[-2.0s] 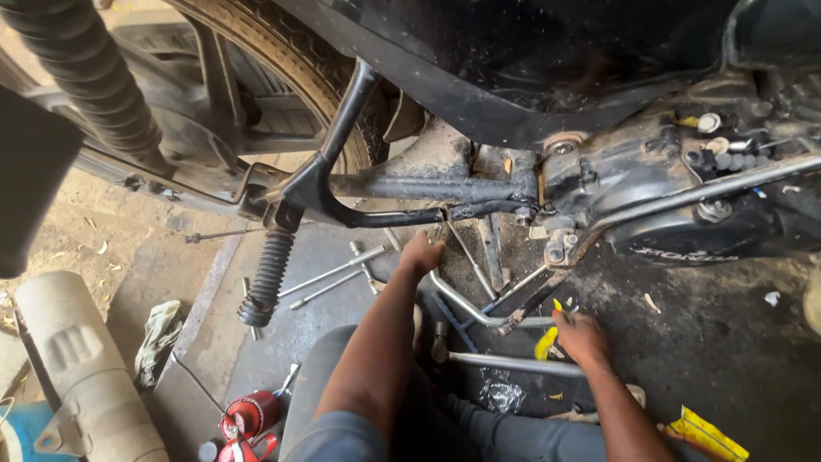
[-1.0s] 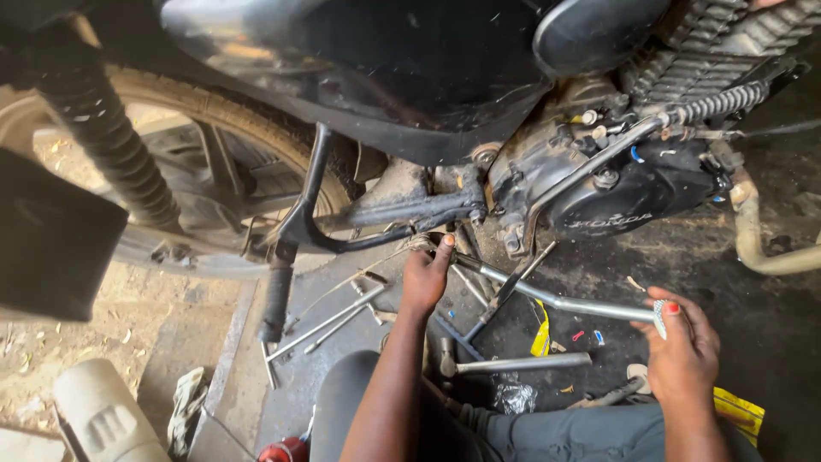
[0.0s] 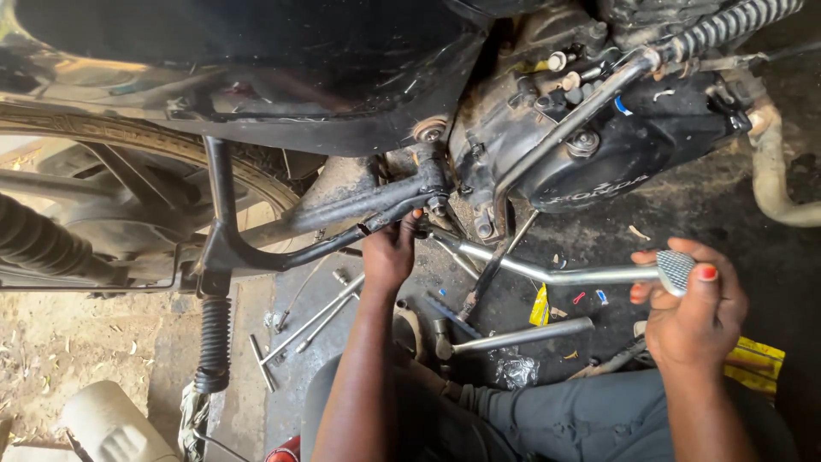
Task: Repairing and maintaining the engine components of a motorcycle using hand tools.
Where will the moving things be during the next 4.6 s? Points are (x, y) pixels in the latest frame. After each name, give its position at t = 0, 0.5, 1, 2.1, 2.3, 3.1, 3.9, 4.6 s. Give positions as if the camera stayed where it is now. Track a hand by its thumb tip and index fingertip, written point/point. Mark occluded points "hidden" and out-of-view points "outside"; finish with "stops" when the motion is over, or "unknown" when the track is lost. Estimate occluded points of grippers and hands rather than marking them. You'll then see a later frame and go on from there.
chrome brake pedal lever: (553, 277) (553, 273) (548, 274) (521, 289) (529, 265) (521, 302) (533, 274) (515, 278)
left hand: (416, 214)/(411, 210) (425, 208)/(421, 204) (409, 221)/(411, 219) (415, 224)/(408, 215) (414, 225)/(408, 215) (419, 225)/(419, 213) (420, 224)/(420, 217) (413, 227)/(437, 227)
right hand: (711, 267)/(680, 256) (702, 250)/(676, 232) (699, 254)/(674, 237) (606, 270)/(617, 276) (625, 221)/(623, 228) (630, 293)/(620, 293) (713, 246)/(684, 228) (647, 261)/(630, 243)

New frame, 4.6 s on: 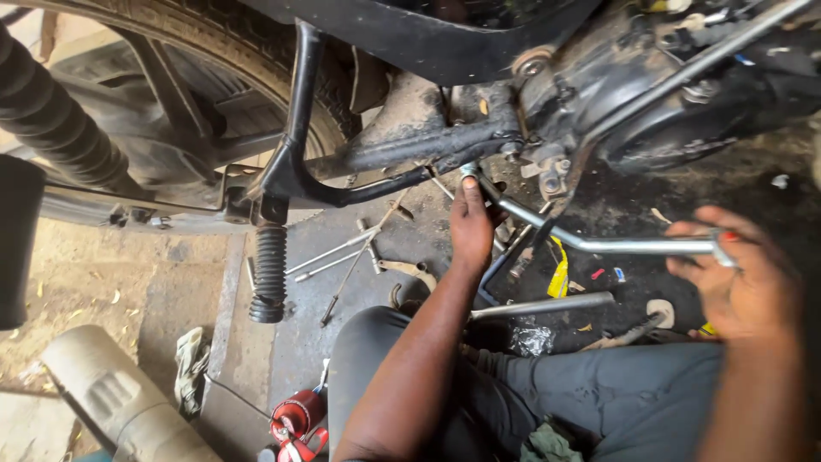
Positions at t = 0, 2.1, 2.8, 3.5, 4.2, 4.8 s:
chrome brake pedal lever: (580, 245) (583, 245) (574, 225) (578, 217) (590, 217) (605, 205)
metal-handled hammer: (529, 307) (529, 307) (551, 326) (472, 244) (461, 248) (483, 236)
left hand: (473, 184)/(493, 187) (743, 273)/(733, 257) (719, 218)/(710, 216) (712, 223)/(721, 209) (719, 255)/(716, 221) (774, 171)/(726, 189)
right hand: (734, 235)/(710, 218) (733, 254)/(735, 243) (542, 252)/(545, 239) (500, 233)/(509, 228) (496, 240)/(511, 240) (496, 254)/(514, 248)

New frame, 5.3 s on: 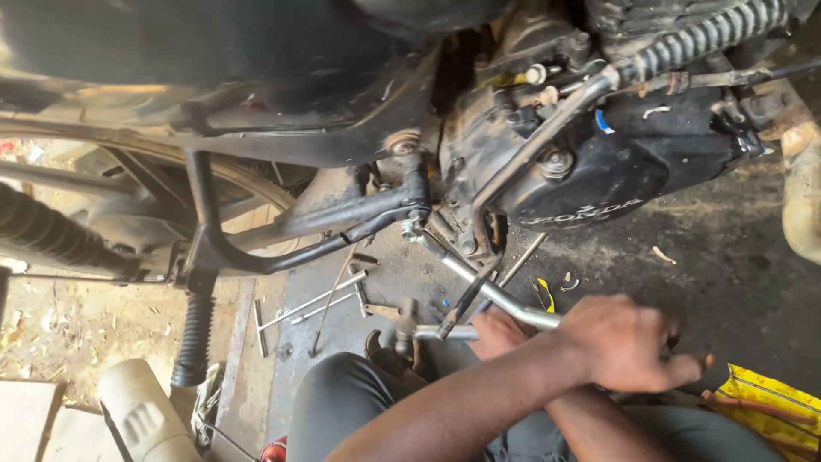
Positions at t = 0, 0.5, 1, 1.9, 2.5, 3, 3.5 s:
chrome brake pedal lever: (526, 316) (517, 352) (537, 336) (522, 321) (538, 311) (540, 303) (542, 295)
metal-handled hammer: (455, 332) (489, 354) stops
green cloth rag: hidden hidden hidden (408, 239) (410, 325) outside outside
left hand: (702, 370)/(660, 355) (653, 433)/(633, 383) outside (431, 233)/(420, 230) (435, 288)/(424, 279) outside/(493, 442) outside
right hand: (459, 338)/(465, 324) (644, 323)/(596, 342) (642, 354)/(626, 353) (627, 334)/(616, 336) (656, 358)/(647, 318) unknown

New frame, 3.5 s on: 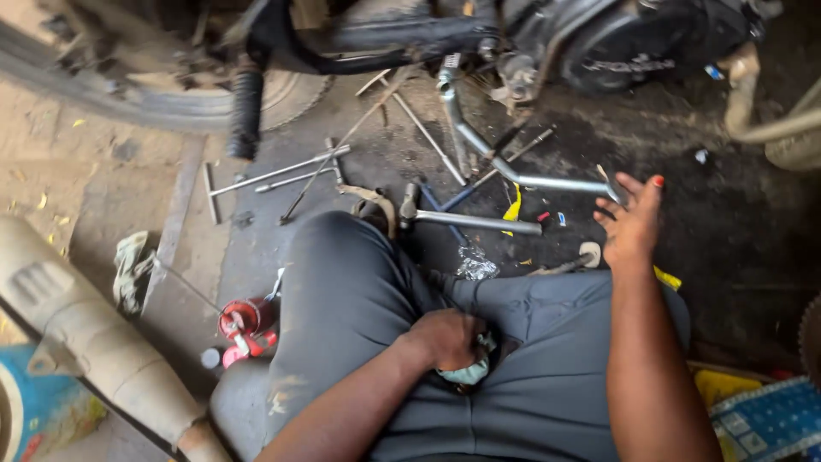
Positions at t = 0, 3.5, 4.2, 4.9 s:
green cloth rag: (467, 364) hidden (470, 341) (488, 292)
right hand: (660, 181)/(619, 178) outside (476, 341)/(474, 312) (481, 300)/(489, 283)

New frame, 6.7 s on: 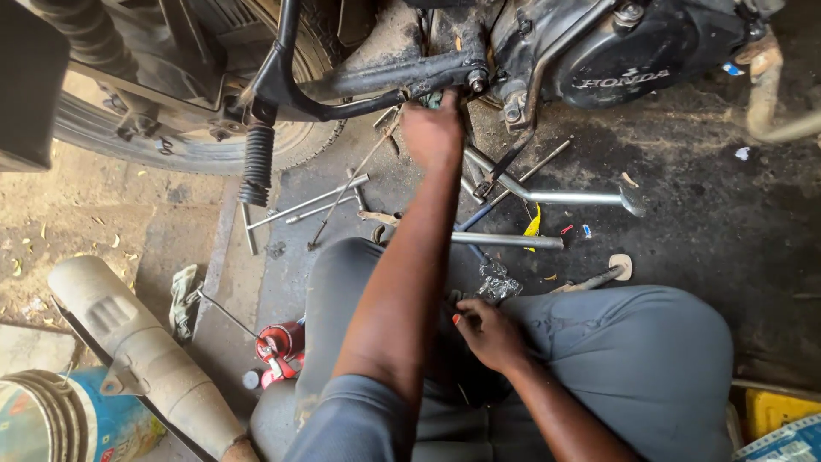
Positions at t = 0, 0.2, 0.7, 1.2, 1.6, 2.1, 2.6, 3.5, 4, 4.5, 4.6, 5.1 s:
green cloth rag: (432, 100) (435, 99) (434, 104) (414, 136) (437, 104) (440, 104) (451, 204) (485, 288) (485, 290) (482, 297) (481, 297) (524, 274)
rusty curved lever piece: (382, 218) (382, 218) (382, 218) (382, 218) (382, 218) (382, 218) (382, 218) (418, 218) (427, 224) (440, 233) (440, 236) (466, 240)
left hand: (456, 88)/(424, 111) (458, 88)/(424, 114) (459, 90)/(424, 114) (411, 124)/(403, 141) (452, 86)/(427, 110) (460, 93)/(423, 111) (453, 198)/(431, 196) (401, 207)/(399, 200) (406, 205)/(399, 200) (431, 216)/(431, 208) (440, 224)/(439, 213) (439, 211)/(450, 216)
right hand: (456, 320)/(462, 305) (456, 318)/(460, 306) (456, 317)/(460, 306) (456, 314)/(460, 305) (458, 315)/(461, 309) (458, 317)/(461, 307) (491, 281)/(488, 272) (473, 303)/(473, 294) (472, 303)/(472, 294) (468, 308)/(469, 294) (467, 307)/(467, 293) (507, 276)/(509, 271)

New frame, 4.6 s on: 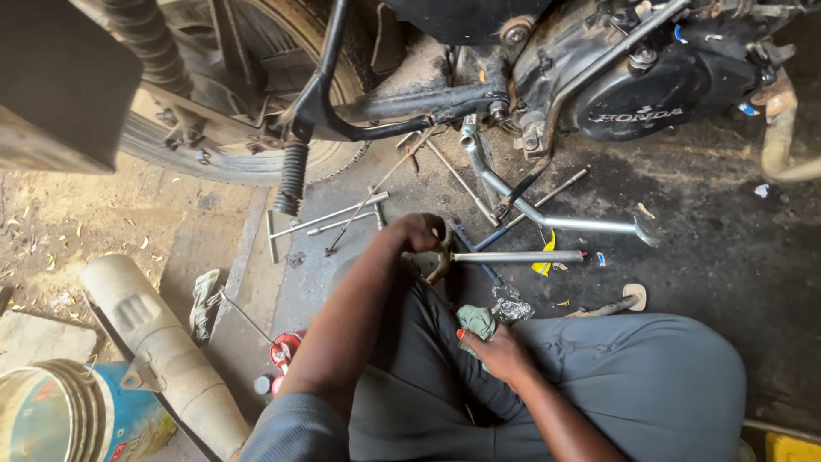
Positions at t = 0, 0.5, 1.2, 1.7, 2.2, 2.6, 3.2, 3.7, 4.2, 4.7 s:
green cloth rag: (476, 323) (524, 303) (495, 306) (497, 301) (498, 300) (517, 288) (471, 278) (470, 270) (493, 368) (493, 368)
rusty curved lever piece: (441, 261) (463, 267) (459, 284) (456, 279) (450, 288) (453, 262) (464, 251) (473, 244) (473, 291) (485, 275)
left hand: (442, 249)/(442, 238) (440, 237)/(451, 242) (437, 241)/(436, 248) (437, 233)/(432, 245) (432, 222)/(432, 235) (421, 210)/(417, 223) (441, 219)/(435, 225) (444, 215)/(435, 223) (471, 242)/(465, 241) (475, 154)/(449, 146)
right hand: (462, 333)/(463, 319) (503, 305)/(507, 300) (489, 308)/(484, 309) (487, 305)/(487, 308) (526, 285)/(499, 277) (509, 295)/(522, 275) (476, 252)/(481, 252) (464, 270)/(473, 251) (595, 281)/(592, 274) (652, 205)/(647, 206)

